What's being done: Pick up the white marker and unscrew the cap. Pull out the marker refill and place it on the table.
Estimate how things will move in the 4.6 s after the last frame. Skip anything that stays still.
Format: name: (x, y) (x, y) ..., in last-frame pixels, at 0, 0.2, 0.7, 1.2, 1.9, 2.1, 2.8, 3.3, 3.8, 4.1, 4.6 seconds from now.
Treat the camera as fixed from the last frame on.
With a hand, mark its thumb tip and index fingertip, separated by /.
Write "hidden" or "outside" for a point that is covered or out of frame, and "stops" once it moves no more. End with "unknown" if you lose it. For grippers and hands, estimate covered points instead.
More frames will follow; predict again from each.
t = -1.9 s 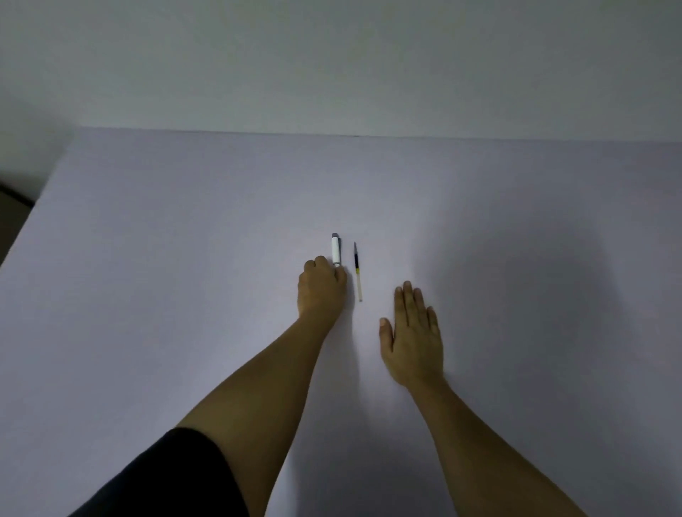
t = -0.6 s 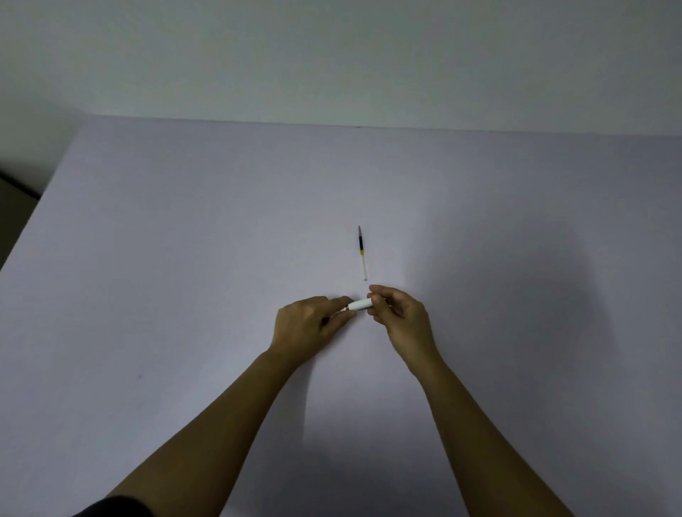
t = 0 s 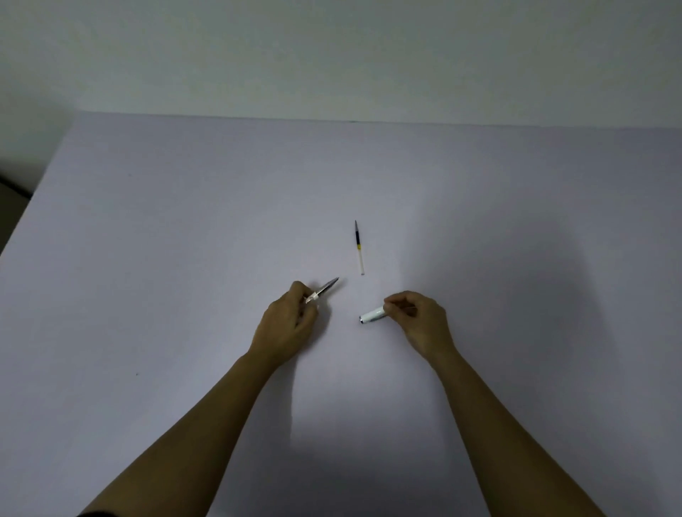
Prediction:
white marker barrel: (307, 301) (320, 300) (328, 311) (341, 307) (339, 312) (340, 305) (342, 305) (339, 304) (341, 299) (343, 304) (341, 314)
gray marker tip section: (328, 285) (338, 283) (358, 294) (370, 302) (362, 310) (369, 302) (372, 301) (365, 302) (371, 296) (368, 300) (377, 280)
left hand: (314, 302)/(310, 303) (320, 301)/(324, 293) (336, 312)/(337, 308) (342, 306)/(341, 306) (340, 311)/(339, 305) (340, 305)/(340, 300) (342, 306)/(345, 299) (339, 305)/(342, 298) (340, 301)/(345, 293) (343, 305)/(347, 297) (348, 321)/(345, 312)
right hand: (386, 306)/(386, 301) (386, 310)/(388, 306) (388, 287)/(382, 281) (359, 306)/(357, 299) (362, 303)/(359, 300) (361, 307)/(359, 293) (361, 306)/(361, 293) (366, 298)/(366, 301) (364, 302)/(362, 288) (371, 299)/(370, 291) (383, 279)/(387, 259)

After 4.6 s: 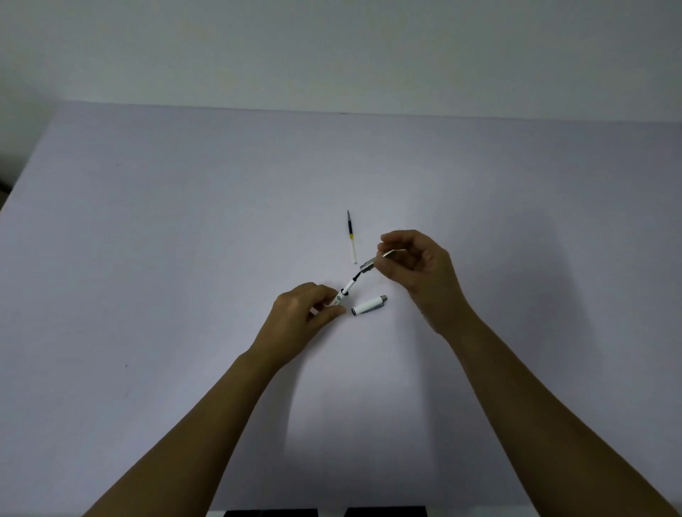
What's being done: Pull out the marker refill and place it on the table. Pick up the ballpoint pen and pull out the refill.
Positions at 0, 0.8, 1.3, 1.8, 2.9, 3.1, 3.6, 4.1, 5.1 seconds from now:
white marker barrel: (336, 301) (331, 294) (339, 293) (325, 292) (314, 274) (306, 273) (323, 262) (328, 255) (333, 263)
gray marker tip section: (372, 262) (377, 319) stops
white marker refill: (352, 281) (347, 270) (354, 269) (387, 240) (368, 255) stops
black and yellow ballpoint refill: (352, 237) (352, 237) (352, 237) (352, 237) (337, 238) (338, 225) (354, 219) (342, 230) (354, 246)
left hand: (342, 307)/(340, 299) (338, 298)/(334, 296) (345, 298)/(343, 290) (330, 295)/(328, 288) (320, 277)/(317, 271) (313, 274)/(311, 267) (327, 263)/(328, 256) (331, 258)/(330, 250) (337, 266)/(336, 259)
right hand: (377, 263)/(382, 242) (378, 313)/(396, 301) (364, 274)/(360, 266) (404, 225)/(400, 230) (347, 243)/(349, 227) (340, 233)/(341, 223) (350, 227)/(350, 220) (351, 226)/(340, 222) (371, 317)/(387, 316)

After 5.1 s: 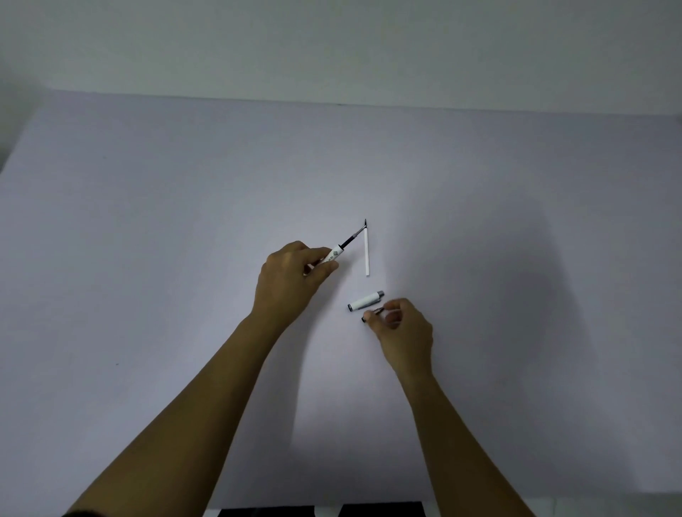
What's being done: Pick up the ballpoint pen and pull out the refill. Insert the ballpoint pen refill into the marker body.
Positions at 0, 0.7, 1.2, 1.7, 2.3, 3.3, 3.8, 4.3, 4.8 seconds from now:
white marker barrel: (328, 258) (332, 275) (331, 281) (330, 277) (330, 278) (331, 274) (334, 277) stops
gray marker tip section: (374, 314) (399, 262) (387, 260) (374, 264) (362, 275) (358, 273) (359, 276) (357, 277) (353, 279)
black and yellow ballpoint refill: (350, 240) (357, 262) (355, 272) (352, 271) hidden hidden hidden hidden hidden
left hand: (332, 260)/(331, 254) (336, 278)/(338, 272) (333, 285)/(337, 278) (327, 281)/(334, 270) stops
right hand: (367, 312)/(383, 311) (407, 260)/(408, 257) (396, 258)/(397, 254) (380, 262)/(387, 258) (365, 277)/(365, 273) (364, 266)/(366, 269) (364, 266)/(367, 278) (364, 261)/(363, 278) (357, 270)/(363, 282)

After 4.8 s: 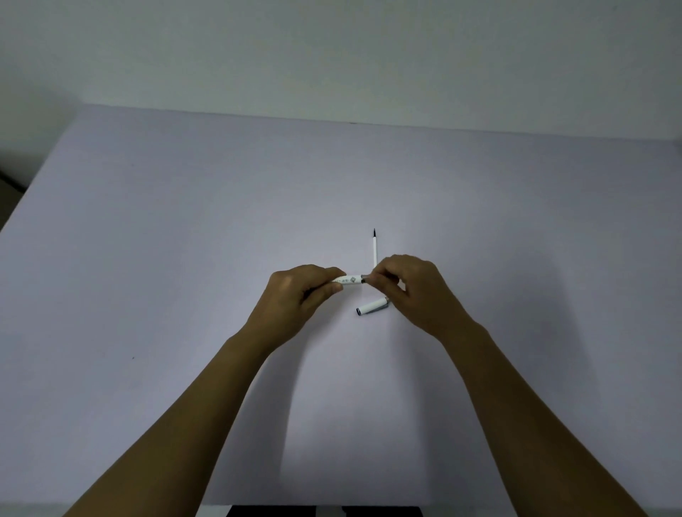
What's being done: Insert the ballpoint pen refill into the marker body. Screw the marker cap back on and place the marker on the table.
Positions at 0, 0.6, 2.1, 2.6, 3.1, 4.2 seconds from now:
white marker barrel: (344, 280) (343, 277) (328, 275) (328, 275) (340, 275) (344, 257)
white marker cap: (373, 307) (373, 307) (371, 295) (392, 263) (373, 270) (349, 230)
left hand: (338, 281)/(347, 271) (338, 279)/(346, 269) (322, 278)/(328, 266) (322, 278)/(329, 267) (334, 279)/(338, 267) (344, 255)/(337, 271)
right hand: (369, 271)/(374, 284) (373, 270)/(374, 278) (380, 292)/(382, 287) (402, 261)/(404, 255) (384, 264)/(383, 260) (389, 295)/(405, 271)

